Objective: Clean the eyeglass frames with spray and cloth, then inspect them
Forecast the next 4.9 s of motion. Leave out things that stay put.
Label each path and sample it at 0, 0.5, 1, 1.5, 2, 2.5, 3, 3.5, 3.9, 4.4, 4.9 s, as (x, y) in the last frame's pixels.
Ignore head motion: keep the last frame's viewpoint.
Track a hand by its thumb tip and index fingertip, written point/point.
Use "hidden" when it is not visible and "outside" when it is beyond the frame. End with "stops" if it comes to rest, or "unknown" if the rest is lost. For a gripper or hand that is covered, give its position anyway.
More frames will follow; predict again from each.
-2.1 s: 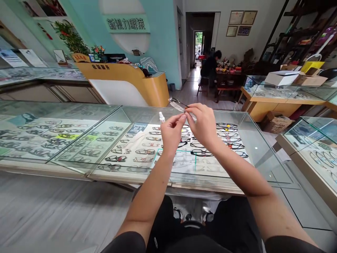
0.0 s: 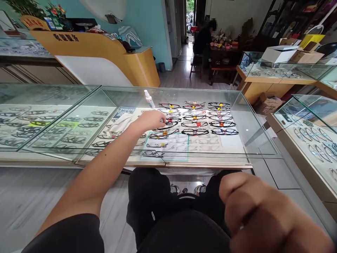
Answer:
black eyeglasses with red tag: (170, 121) (179, 101) (190, 96) (189, 99) (180, 92) (175, 90) (184, 93) (188, 95) (192, 98) (196, 100) (199, 96)
left hand: (163, 125)/(164, 125) (179, 103)/(174, 104) (190, 99)/(186, 100) (190, 100)/(187, 103) (180, 91)/(177, 95) (176, 89)/(172, 92) (185, 97)/(181, 97) (188, 101)/(186, 102) (192, 105)/(187, 105) (173, 93)/(172, 94) (154, 101)/(148, 97)

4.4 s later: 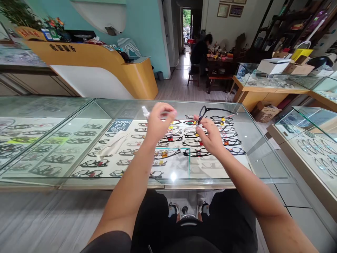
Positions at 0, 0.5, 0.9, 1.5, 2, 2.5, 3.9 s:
black eyeglasses with red tag: (201, 119) (204, 116) (210, 112) (201, 120) (199, 125) (202, 118) (205, 121)
small white spray bottle: (146, 112) (148, 115) (138, 110) (174, 124) (184, 127) (188, 130) hidden
left hand: (176, 113)/(175, 114) (154, 117)/(148, 112) (147, 110)/(142, 108) (172, 111)/(178, 128) (184, 118)/(184, 129) (195, 128)/(186, 135) unknown
right hand: (197, 128)/(191, 118) (201, 125)/(194, 117) (207, 120)/(202, 109) (202, 127)/(192, 123) (197, 132)/(187, 131) (202, 126)/(193, 123) (205, 125)/(196, 123)

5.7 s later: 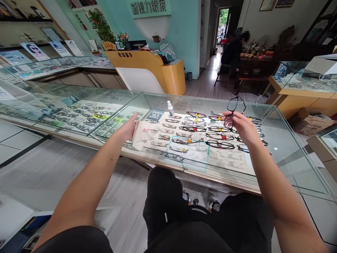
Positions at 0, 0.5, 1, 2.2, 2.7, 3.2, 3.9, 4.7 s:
black eyeglasses with red tag: (232, 112) (232, 112) (233, 112) (241, 108) stops
cream cleaning cloth: (144, 135) (144, 136) hidden (230, 110) (230, 108) (235, 108) (234, 126) (239, 128)
left hand: (143, 114)/(144, 127) (143, 131)/(142, 124) unknown
right hand: (232, 117)/(224, 115) (233, 117)/(224, 114) (233, 116)/(225, 114) (244, 110)/(232, 108) (245, 110)/(233, 108) (244, 109)/(234, 108) (243, 111)/(233, 110) (240, 113)/(229, 113)

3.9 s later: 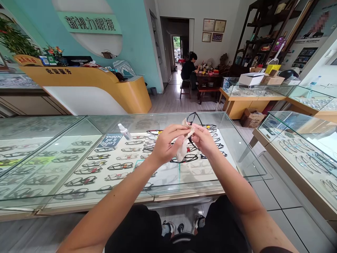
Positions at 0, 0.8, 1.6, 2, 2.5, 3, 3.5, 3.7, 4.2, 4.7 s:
black eyeglasses with red tag: (192, 126) (192, 124) (192, 123) (188, 125) (185, 112) (175, 83) (170, 89) (172, 90) (171, 88) (175, 91)
cream cleaning cloth: (183, 144) (189, 145) (187, 131) (185, 136) (186, 128) (176, 108) (172, 112) (175, 110) stops
left hand: (183, 137)/(192, 133) (192, 134)/(191, 142) (193, 133)/(194, 132) (188, 135)/(190, 131) (183, 120)/(190, 118) (174, 92)/(181, 96) (169, 93)/(172, 107) (169, 93)/(176, 106) (173, 97)/(172, 110) (176, 103)/(178, 108)
right hand: (191, 126)/(185, 126) (189, 130)/(182, 129) (188, 129)/(187, 133) (190, 128)/(184, 134) (184, 113)/(181, 116) (174, 85)/(170, 89) (167, 91)/(170, 103) (172, 92)/(169, 96) (168, 92)/(171, 104) (175, 90)/(172, 95)

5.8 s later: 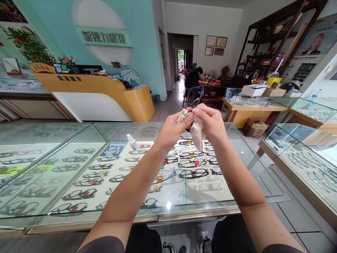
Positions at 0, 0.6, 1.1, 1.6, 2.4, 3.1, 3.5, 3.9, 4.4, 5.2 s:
black eyeglasses with red tag: (193, 108) (193, 109) (197, 108) (223, 94) (173, 131) (173, 128) (180, 118) (182, 119) (184, 118) (187, 119)
cream cleaning cloth: (193, 128) (194, 127) (194, 124) (173, 107) (175, 135) (173, 119) (172, 108) (175, 107) (174, 111) (177, 115)
left hand: (197, 116)/(192, 123) (199, 120)/(195, 123) (191, 110)/(193, 119) (160, 97)/(167, 100) (174, 115)/(176, 122) (174, 115)/(175, 120) (176, 107)/(176, 113) (182, 110)/(181, 111) (177, 110)/(178, 113) (181, 111)/(180, 117)
right hand: (191, 110)/(190, 115) (193, 110)/(191, 113) (198, 108)/(195, 109) (223, 95)/(219, 98) (179, 130)/(169, 131) (179, 126)/(168, 129) (183, 118)/(183, 122) (182, 117)/(181, 122) (183, 116)/(183, 123) (185, 116)/(186, 124)

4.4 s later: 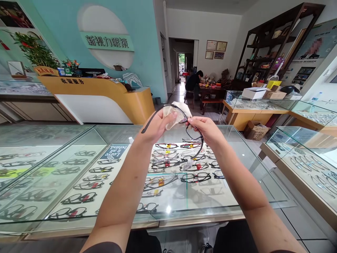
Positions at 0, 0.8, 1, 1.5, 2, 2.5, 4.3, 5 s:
black eyeglasses with red tag: (187, 122) (191, 123) (191, 122) (190, 124) (191, 123) (190, 124) (202, 112) (201, 112)
cream cleaning cloth: (177, 115) (181, 118) (181, 117) (180, 120) (181, 120) (179, 122) (105, 185) (104, 200)
left hand: (180, 113)/(181, 116) (184, 114)/(183, 120) (186, 116)/(184, 118) (189, 121)/(184, 121) (190, 120)/(185, 118) (189, 124)/(185, 121) (115, 159)/(99, 164) (200, 129)/(201, 121)
right hand: (186, 119)/(186, 126) (189, 119)/(189, 127) (189, 119)/(190, 126) (188, 122)/(190, 129) (190, 121)/(191, 128) (188, 123)/(190, 128) (204, 106)/(202, 112) (200, 110)/(198, 116)

